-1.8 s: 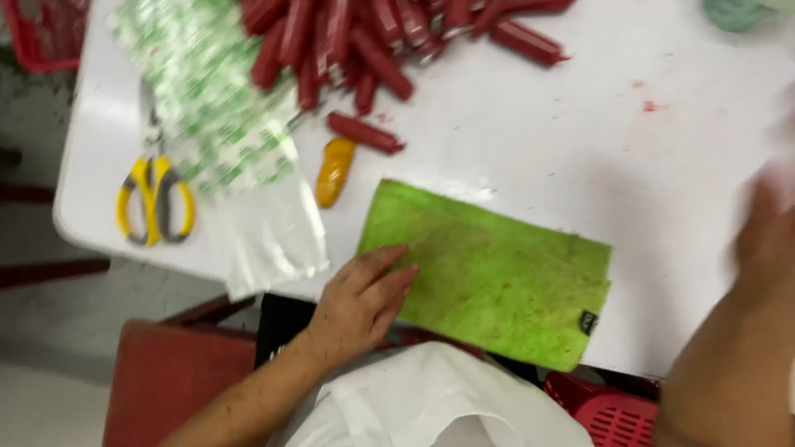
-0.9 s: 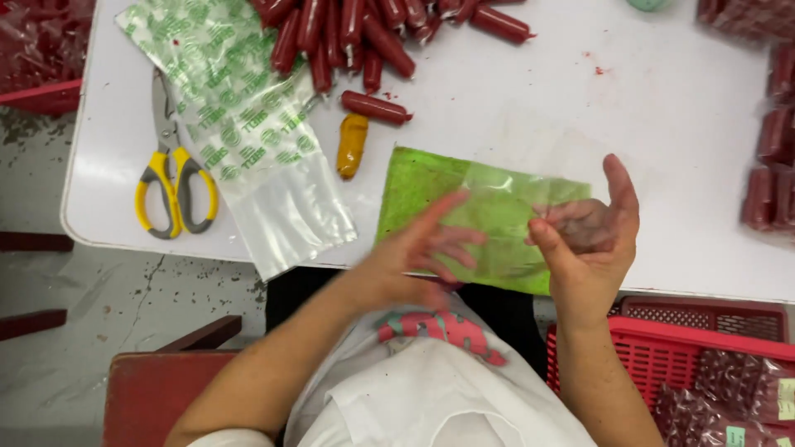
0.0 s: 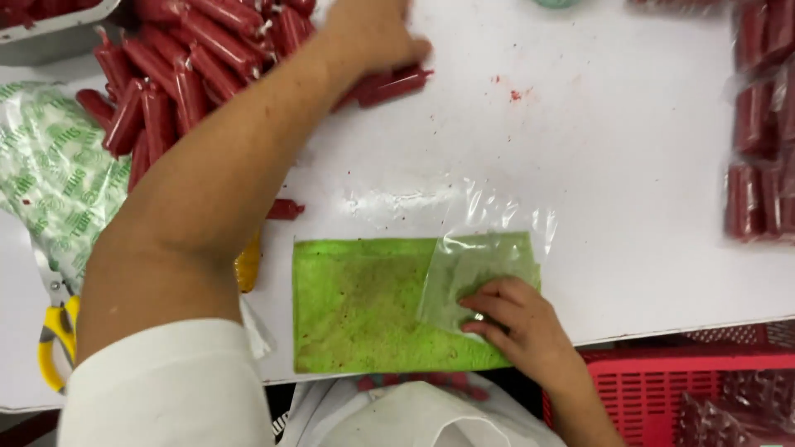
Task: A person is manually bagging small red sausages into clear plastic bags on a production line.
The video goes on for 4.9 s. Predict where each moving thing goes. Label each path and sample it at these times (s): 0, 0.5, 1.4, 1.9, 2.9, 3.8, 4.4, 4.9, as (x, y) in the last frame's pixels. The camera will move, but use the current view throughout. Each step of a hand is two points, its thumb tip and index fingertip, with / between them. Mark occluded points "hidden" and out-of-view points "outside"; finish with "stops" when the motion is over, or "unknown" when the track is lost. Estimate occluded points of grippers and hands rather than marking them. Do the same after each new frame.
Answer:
clear plastic bag: (487, 263) (485, 270) (490, 262) (489, 265) (494, 262) (490, 277) (489, 302) (481, 310)
small red sausage: hidden hidden (399, 313) (399, 313) (399, 313) (430, 363) (424, 339) hidden
small red sausage: hidden (372, 320) (372, 320) (372, 320) (372, 320) (409, 333) (406, 311) hidden
small red sausage: hidden (377, 226) (343, 216) (323, 210) (384, 309) (423, 333) (416, 314) hidden
small red sausage: (281, 209) (281, 209) (281, 209) (281, 209) (277, 190) hidden hidden hidden
small red sausage: hidden (402, 196) (388, 206) stops
left hand: (426, 46)/(398, 40) (388, 194)/(394, 211) (445, 120)/(466, 115) (340, 255)/(353, 240) (271, 218)/(281, 187) (431, 384)/(421, 308) (447, 344)/(416, 293) (419, 368)/(444, 298)
right hand: (465, 328)/(464, 303) (472, 330)/(464, 307) (477, 321)/(458, 319) (472, 323)/(463, 317) (475, 335)/(460, 325) (465, 357)/(459, 308) (453, 360)/(438, 327) (435, 363)/(420, 325)

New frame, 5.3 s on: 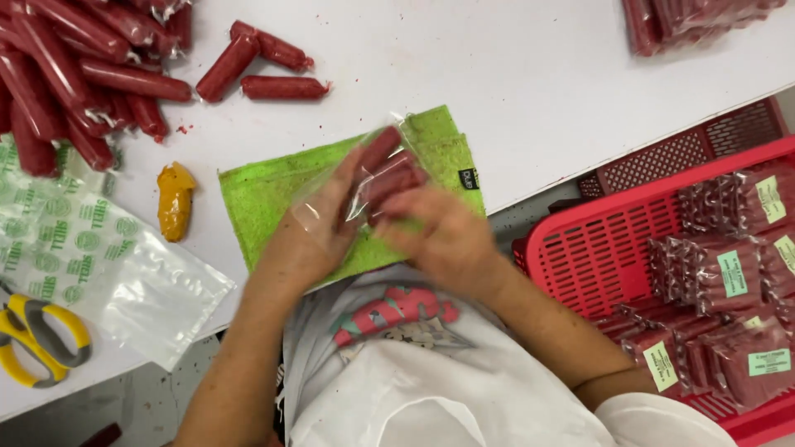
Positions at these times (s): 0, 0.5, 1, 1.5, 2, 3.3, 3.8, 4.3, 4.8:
clear plastic bag: (363, 180) (352, 188) (354, 192) (366, 180) (392, 156) (374, 191) (370, 184) stops
small red sausage: (284, 88) (284, 88) (279, 119) (359, 174) hidden hidden (395, 169) stops
left hand: (356, 222)/(359, 144) (348, 235)/(356, 205) (274, 140)/(255, 130) (341, 208)/(347, 204) (369, 191)/(373, 182) (354, 234)/(357, 219) (278, 250)/(262, 236) (265, 247)/(245, 236) (251, 235)/(240, 228)
right hand: (400, 234)/(378, 227) (390, 192)/(378, 168) (394, 194)/(396, 143) (395, 196)/(403, 118) (399, 100)/(356, 72) (376, 210)/(341, 179) outside outside (387, 234)/(349, 128)

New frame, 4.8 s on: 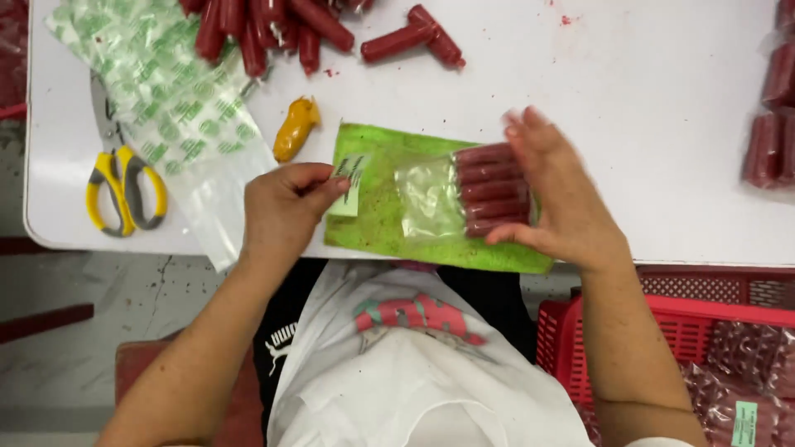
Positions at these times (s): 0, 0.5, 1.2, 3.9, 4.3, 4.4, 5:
clear plastic bag: (462, 192) (469, 189) (474, 206) hidden hidden hidden hidden
clear plastic bag: hidden hidden hidden hidden hidden (240, 206) (553, 154)
pale green paper label: (349, 184) (471, 191) (509, 212) hidden hidden hidden hidden
left hand: (355, 187)/(345, 177) (471, 200)/(452, 200) (444, 246)/(438, 240) (410, 211)/(419, 191) (281, 204)/(273, 183) (262, 211)/(245, 192) (432, 243)/(466, 170)
right hand: (488, 237)/(496, 134) (493, 250)/(510, 142) (459, 172)/(460, 161) unknown

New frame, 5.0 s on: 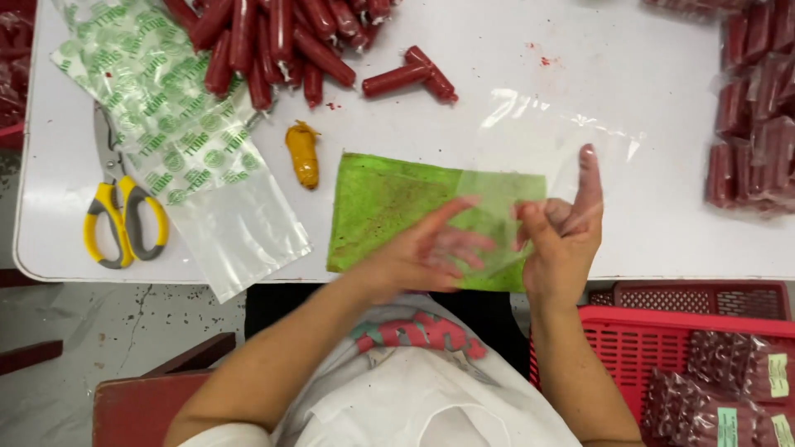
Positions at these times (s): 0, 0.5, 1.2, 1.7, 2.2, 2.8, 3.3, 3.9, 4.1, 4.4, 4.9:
clear plastic bag: (547, 180) (499, 222) (511, 193) (509, 189) (524, 198) (509, 189) (518, 185) (476, 201) (492, 179) (494, 186) (523, 201)
small red sausage: (395, 79) (400, 115) (406, 164) (402, 179) (402, 179) (402, 179) (417, 161) (428, 262) hidden hidden hidden
small red sausage: (431, 75) (431, 75) (423, 159) (427, 186) (427, 186) (427, 186) (433, 170) (445, 271) (439, 251) (429, 236) hidden
small red sausage: hidden hidden hidden hidden hidden (414, 183) (425, 164) (435, 266) (423, 244) (418, 229) hidden
left hand: (446, 263)/(469, 195) (429, 126)/(441, 67) (443, 181)/(455, 140) (328, 96)/(342, 76) (334, 63)/(335, 53) (270, 44)/outside (426, 196)/(449, 172) (445, 290)/(442, 227) (443, 269)/(443, 223) (455, 251)/(441, 211) (430, 281)/(446, 211)
right hand: (524, 205)/(595, 155) (496, 225)/(506, 179) (487, 243)/(483, 236) (487, 251)/(472, 240) (504, 243)/(479, 235) (496, 240)/(474, 240) (494, 248)/(482, 232) (468, 272)/(451, 219) (469, 264)/(450, 212) (456, 260)/(443, 214) (449, 264)/(440, 214)

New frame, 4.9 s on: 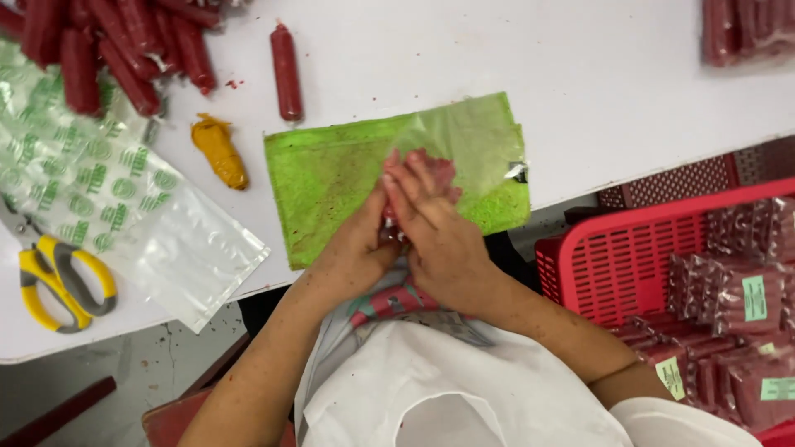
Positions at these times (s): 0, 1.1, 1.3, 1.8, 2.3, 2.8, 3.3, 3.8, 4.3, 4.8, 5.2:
clear plastic bag: (453, 151) (432, 130) (414, 132) (405, 158) (402, 164) (425, 139) (453, 137) (418, 167) (440, 185) (414, 196) (429, 180)
small red sausage: (287, 73) (287, 73) (287, 73) (287, 60) (349, 225) (418, 155) (468, 116) (422, 139) hidden hidden hidden
left hand: (401, 250)/(397, 169) (410, 203)/(423, 168) (419, 194)/(420, 160) (300, 86)/(273, 33) (347, 239)/(345, 219) (364, 205)/(372, 204) (367, 174)/(332, 146) (396, 242)/(384, 243) (461, 201)/(448, 160) (370, 241)/(317, 184) (406, 221)/(348, 132)
right hand: (414, 229)/(382, 180) (452, 145)/(449, 125) (446, 148)/(440, 106) (445, 148)/(445, 95) (444, 153)/(455, 95) (486, 56)/(452, 9) (501, 169)/(512, 61) (388, 186)/(377, 175) (434, 256)/(428, 254) (436, 148)/(411, 121) (410, 241)/(415, 153)

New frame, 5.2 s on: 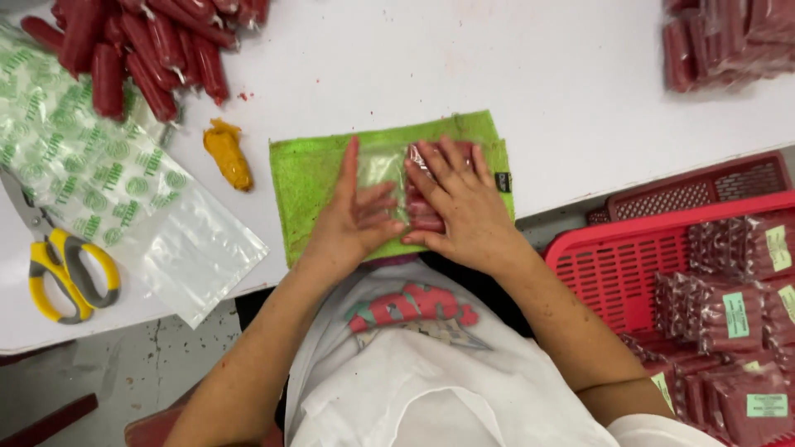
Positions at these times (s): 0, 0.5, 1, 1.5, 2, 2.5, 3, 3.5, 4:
clear plastic bag: (420, 186) (407, 179) (407, 179) (407, 179) (410, 184) (431, 191) (423, 189) (442, 216) (470, 197)
pale green paper label: hidden hidden outside (413, 79) (324, 188) (421, 194) (438, 188) hidden hidden
left hand: (398, 223)/(348, 142) (321, 239)/(307, 221) (318, 241)/(330, 226) (351, 193)/(326, 161) (318, 185)/(313, 185) (415, 187)/(410, 190) (389, 222)/(380, 212) (412, 230)/(414, 195) (437, 227)/(466, 190)
right hand: (402, 244)/(407, 162) outside outside (443, 97)/(413, 14) (449, 241)/(447, 134) (451, 243)/(435, 147) (404, 151)/(394, 133) (491, 198)/(486, 194) (492, 186)/(518, 104)

